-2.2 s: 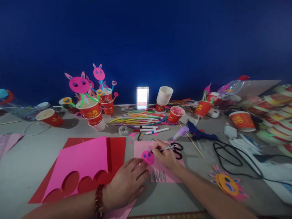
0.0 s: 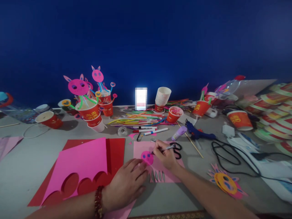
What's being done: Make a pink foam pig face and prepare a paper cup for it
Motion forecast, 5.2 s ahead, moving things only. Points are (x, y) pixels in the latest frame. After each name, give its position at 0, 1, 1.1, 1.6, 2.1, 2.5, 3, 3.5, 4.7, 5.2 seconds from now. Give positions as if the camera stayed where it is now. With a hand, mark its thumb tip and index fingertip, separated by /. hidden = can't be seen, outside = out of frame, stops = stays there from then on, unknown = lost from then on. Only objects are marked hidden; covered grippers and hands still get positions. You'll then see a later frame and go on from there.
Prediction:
thin black marker pen: (166, 148) (166, 149) (166, 148) (165, 151) (182, 152) (184, 171) (184, 172) (187, 173) (186, 170) (186, 170)
black-handled scissors: (173, 149) (173, 149) (173, 149) (173, 149) (165, 144) (171, 147) stops
left hand: (146, 188)/(149, 174) (146, 189)/(149, 174) (146, 188)/(150, 173) (146, 189)/(149, 174) (147, 185)/(149, 172) (147, 185)/(150, 179) (121, 114)/(117, 128) (137, 152)/(135, 156) (138, 184)/(146, 180) (142, 186)/(149, 180)
right hand: (154, 149)/(159, 153) (154, 148)/(158, 152) (154, 147)/(158, 152) (154, 147)/(154, 150) (166, 147)/(164, 144) (172, 166)/(168, 162) (174, 166)/(168, 163) (175, 165)/(169, 161) stops

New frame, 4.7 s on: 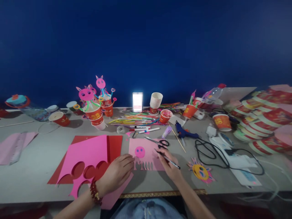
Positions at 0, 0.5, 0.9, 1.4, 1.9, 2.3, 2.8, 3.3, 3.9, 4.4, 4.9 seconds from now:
thin black marker pen: (168, 160) (168, 160) (168, 160) (168, 161) (168, 158) (169, 158) (163, 151) (161, 151) (159, 170) (162, 166) (138, 133)
small black pen cap: hidden hidden hidden hidden hidden (134, 133) (138, 145) (140, 149) (144, 174) (147, 170) (132, 134)
left hand: (131, 169)/(137, 167) (134, 171)/(140, 167) (133, 167)/(137, 169) (130, 159)/(133, 162) (130, 142)/(132, 141) (134, 134)/(133, 134) (137, 146)/(137, 146) (139, 148)/(140, 149) (139, 177)/(141, 179) (143, 168)/(144, 172) (130, 137)/(130, 136)
right hand: (160, 155)/(157, 152) (160, 155)/(157, 152) (160, 156)/(157, 153) (159, 157)/(158, 157) (161, 154)/(158, 154) (163, 153)/(160, 152) (154, 147)/(152, 151) (154, 147)/(152, 150) (154, 162)/(149, 174) (158, 157)/(157, 169) (152, 157)/(156, 166)

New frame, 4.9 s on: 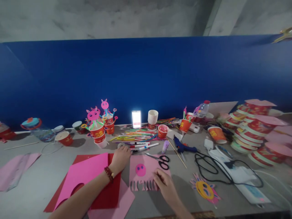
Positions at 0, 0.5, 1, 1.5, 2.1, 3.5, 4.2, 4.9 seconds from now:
white marker with black band: (142, 144) (141, 143) (135, 132) (154, 161) (185, 163) (148, 165) stops
left hand: (130, 153)/(130, 153) (137, 143)/(136, 141) (129, 138)/(131, 137) (141, 163)/(141, 164) (126, 170)/(129, 173) (132, 179)/(138, 173) stops
right hand: (152, 173)/(157, 183) (148, 180)/(153, 190) (147, 165)/(150, 171) (146, 157)/(148, 164) (173, 157)/(173, 162) (142, 165)/(143, 171) stops

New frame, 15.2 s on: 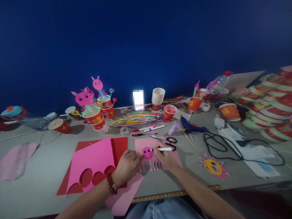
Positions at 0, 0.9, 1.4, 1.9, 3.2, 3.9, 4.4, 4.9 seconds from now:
white marker with black band: (162, 149) (174, 162) (172, 172) (176, 189) (176, 211) (159, 176) (158, 172) (147, 126)
left hand: (139, 161)/(145, 156) (141, 162)/(142, 158) (148, 172)/(152, 166) (152, 189)/(153, 187) outside (146, 150)/(160, 158) (158, 156)/(160, 162) (145, 129)/(145, 126)
right hand: (156, 148)/(157, 153) (163, 159)/(163, 163) (163, 170)/(161, 174) (168, 192)/(160, 189) (161, 216)/(175, 212) (159, 177)/(160, 177) (156, 170)/(160, 173) (172, 156)/(170, 153)

